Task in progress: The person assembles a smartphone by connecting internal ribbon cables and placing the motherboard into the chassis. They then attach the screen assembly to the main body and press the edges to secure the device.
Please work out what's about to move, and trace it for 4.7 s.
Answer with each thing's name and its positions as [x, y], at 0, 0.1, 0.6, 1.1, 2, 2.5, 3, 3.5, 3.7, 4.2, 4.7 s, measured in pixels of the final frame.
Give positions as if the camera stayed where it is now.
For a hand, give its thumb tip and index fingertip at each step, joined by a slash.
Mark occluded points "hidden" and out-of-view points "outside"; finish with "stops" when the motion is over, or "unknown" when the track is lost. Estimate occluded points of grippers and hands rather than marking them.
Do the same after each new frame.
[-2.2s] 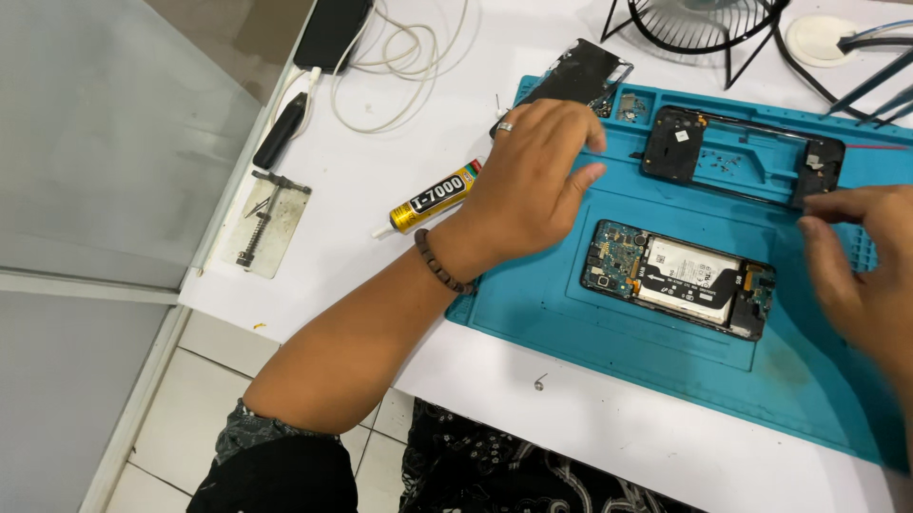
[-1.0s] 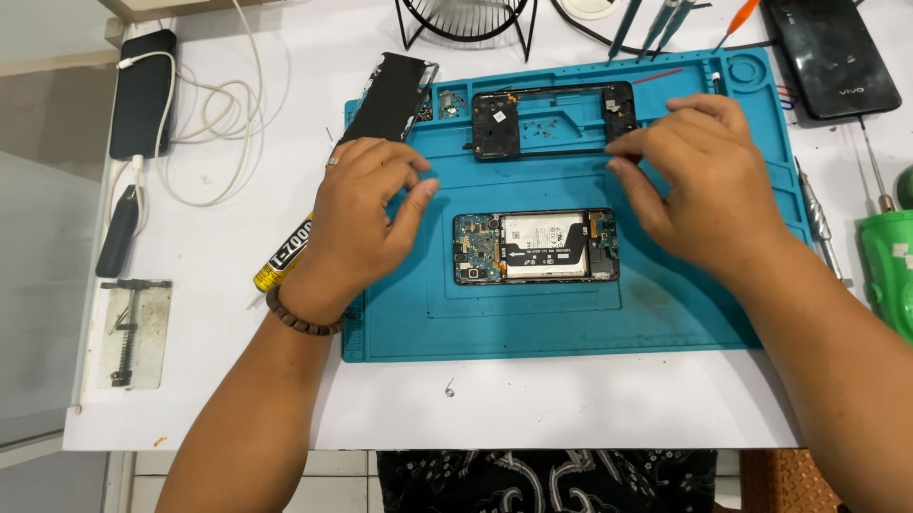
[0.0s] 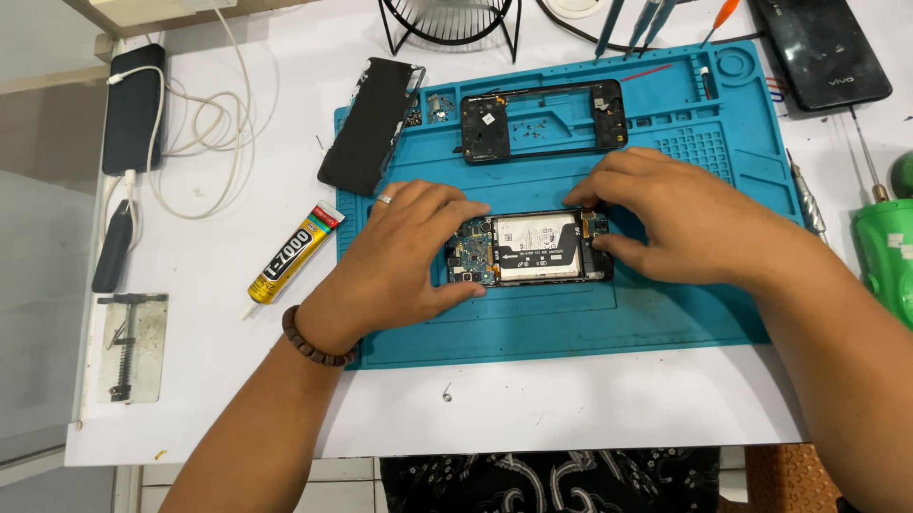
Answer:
black phone midframe: [544, 121] [544, 121] [544, 121] [541, 122] [540, 160] [535, 203] [527, 191] stops
left hand: [483, 294]/[485, 211] [484, 295]/[486, 210] [488, 284]/[484, 210] [474, 246]/[466, 200] [466, 228]/[380, 122] [490, 268]/[458, 162] [480, 255]/[437, 148] stops
right hand: [603, 247]/[571, 205] [602, 248]/[569, 204] [603, 245]/[569, 205] [615, 153]/[609, 123] [638, 139]/[629, 134] [617, 157]/[602, 153] [583, 266]/[566, 130] [580, 248]/[577, 118] [578, 247]/[575, 118] [577, 250]/[571, 130] [578, 248]/[572, 128]

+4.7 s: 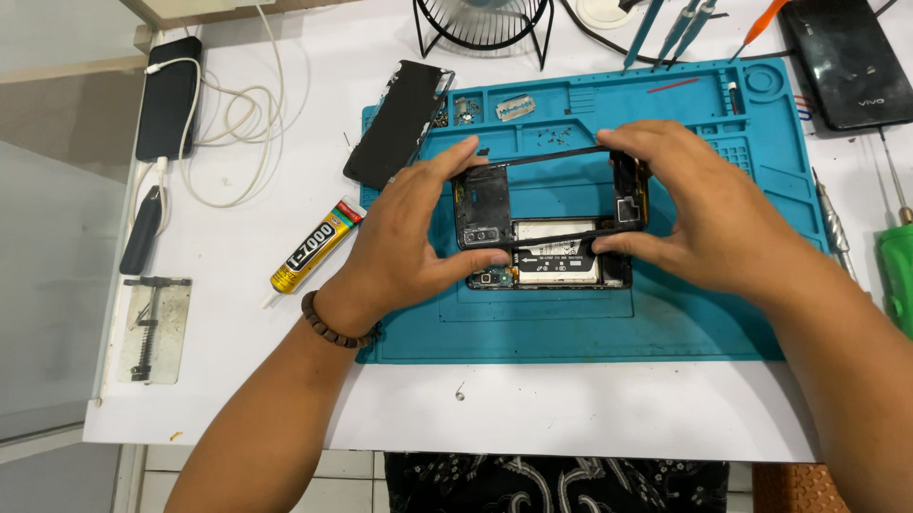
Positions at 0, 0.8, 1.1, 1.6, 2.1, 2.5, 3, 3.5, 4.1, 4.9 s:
black phone midframe: [551, 198] [551, 200] [552, 196] [550, 200] [550, 215] [549, 233] [549, 247] stops
left hand: [505, 261]/[472, 144] [506, 265]/[473, 147] [505, 260]/[474, 148] [505, 257]/[483, 153] [506, 262]/[496, 169] [505, 286]/[509, 193] [504, 299]/[514, 204] stops
right hand: [600, 254]/[602, 137] [602, 254]/[602, 135] [601, 254]/[605, 133] [600, 260]/[600, 144] [600, 268]/[588, 160] [602, 286]/[581, 180] [604, 302]/[581, 199] [604, 309]/[581, 211] [607, 307]/[583, 215] [604, 283]/[595, 286]

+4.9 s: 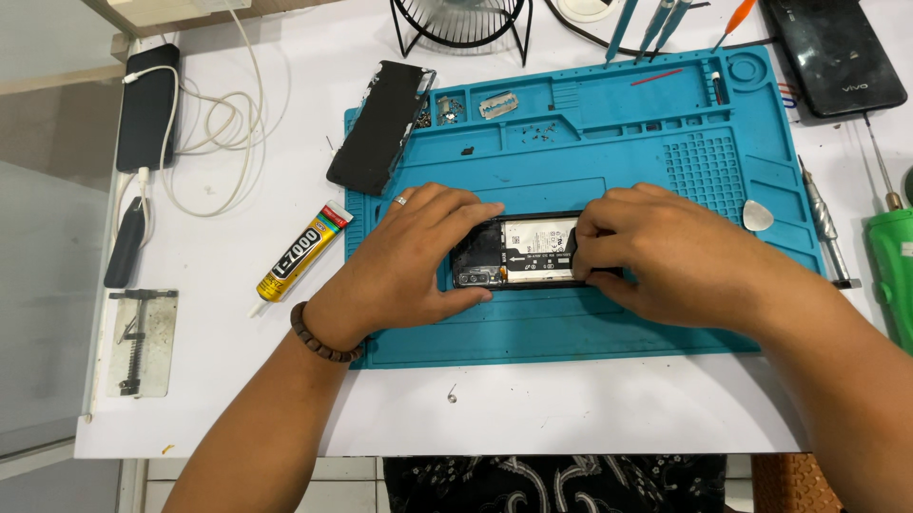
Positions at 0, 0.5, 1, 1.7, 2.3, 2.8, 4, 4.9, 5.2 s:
opened smartphone body with battery: [538, 252] [538, 252] [538, 253] [539, 252] [541, 254] [543, 246] [540, 220] [539, 250] [539, 238]
black phone midframe: [536, 251] [537, 250] [538, 252] [539, 249] [541, 251] [543, 243] [541, 216] [539, 247] [539, 233]
left hand: [488, 298]/[501, 210] [489, 301]/[501, 210] [489, 300]/[500, 209] [489, 282]/[504, 219] [489, 294]/[506, 222] [485, 280]/[504, 231] [479, 236]/[489, 211] [482, 294]/[498, 210] [462, 264]/[490, 211]
right hand: [593, 280]/[584, 283] [586, 267]/[596, 281] [611, 302]/[574, 219] [610, 290]/[582, 232] [611, 294]/[579, 229] [611, 284]/[585, 239] [611, 234]/[586, 196] [614, 297]/[572, 221] [621, 260]/[579, 216]

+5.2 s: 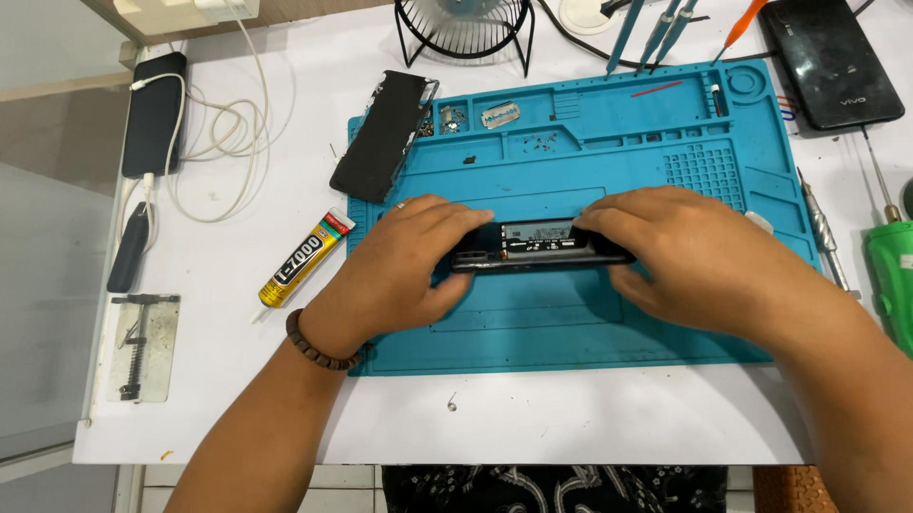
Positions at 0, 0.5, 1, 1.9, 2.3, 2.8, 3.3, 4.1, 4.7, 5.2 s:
opened smartphone body with battery: [539, 247] [543, 219] [538, 209] [534, 226] [531, 217] [534, 222] [508, 247] [509, 266] [568, 183] [581, 186]
black phone midframe: [539, 242] [542, 211] hidden hidden hidden [527, 229] [498, 251] [481, 278] [462, 239] [488, 270]
left hand: [463, 272]/[491, 220] [455, 227]/[460, 216] [462, 227]/[461, 217] [450, 235]/[473, 167] [443, 227]/[462, 157] [449, 229]/[469, 159] [493, 274]/[449, 167] [490, 251]/[452, 177] [415, 207]/[420, 144] [471, 232]/[470, 179]
right hand: [621, 269]/[579, 225] [611, 239]/[601, 217] [575, 283]/[571, 172] [553, 287]/[541, 186] [554, 279]/[545, 179] [560, 286]/[546, 176] [544, 308]/[504, 217] [523, 316]/[467, 245] [590, 202]/[557, 153] [601, 204]/[571, 155]

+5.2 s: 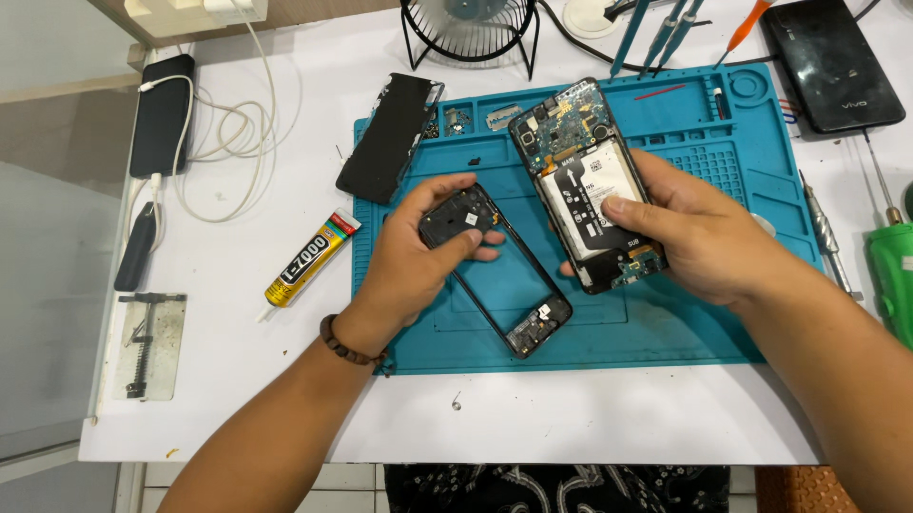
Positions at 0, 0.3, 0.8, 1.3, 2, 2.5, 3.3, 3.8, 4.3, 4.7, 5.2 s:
opened smartphone body with battery: [586, 187] [568, 225] [539, 265] [536, 268] [523, 252] [510, 239] [440, 188] [428, 185] [499, 232] [535, 238] [516, 217]
black phone midframe: [495, 269] [505, 277] [504, 286] [504, 286] [504, 286] [504, 286] [504, 286] [537, 268] [559, 275] stops
left hand: [478, 232]/[476, 180] [483, 239]/[482, 201] [491, 251]/[500, 209] [495, 244]/[497, 224] [467, 221]/[468, 208] [453, 212]/[454, 190] [398, 180]/[376, 142] [383, 174]/[362, 142] [425, 203]/[431, 172] [471, 227]/[474, 179] [483, 226]/[489, 179]
right hand: [607, 205]/[576, 156] [595, 235]/[555, 201] [571, 282]/[529, 236] [565, 294]/[528, 235] [601, 230]/[570, 190] [629, 194]/[603, 150] [578, 241]/[571, 183] [582, 251]/[573, 233] [630, 186]/[598, 169] [597, 243]/[561, 214] [579, 237]/[552, 200]

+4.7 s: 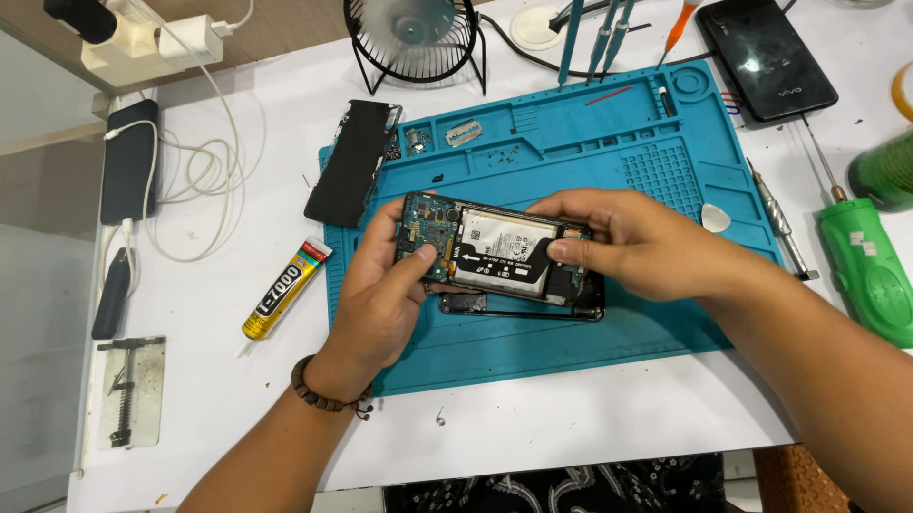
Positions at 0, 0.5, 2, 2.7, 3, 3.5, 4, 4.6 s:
opened smartphone body with battery: [494, 249] [472, 231] [442, 234] [460, 237] [454, 242] [457, 230] [461, 233] [454, 219]
black phone midframe: [522, 286] [522, 286] [550, 142] [500, 156] [469, 211] [458, 226] [462, 228] [455, 216]
left hand: [429, 245]/[430, 198] [438, 244]/[443, 197] [379, 226]/[401, 216] [381, 227]/[438, 203] [360, 222]/[440, 191] [364, 220]/[440, 191] [382, 221]/[440, 197] [359, 219]/[424, 198]
right hand: [551, 249]/[518, 224] [533, 245]/[507, 212] [606, 162]/[603, 178] [547, 231]/[547, 221] [509, 271]/[517, 225] [494, 282]/[502, 226] [493, 290]/[495, 220] [543, 207]/[543, 250]

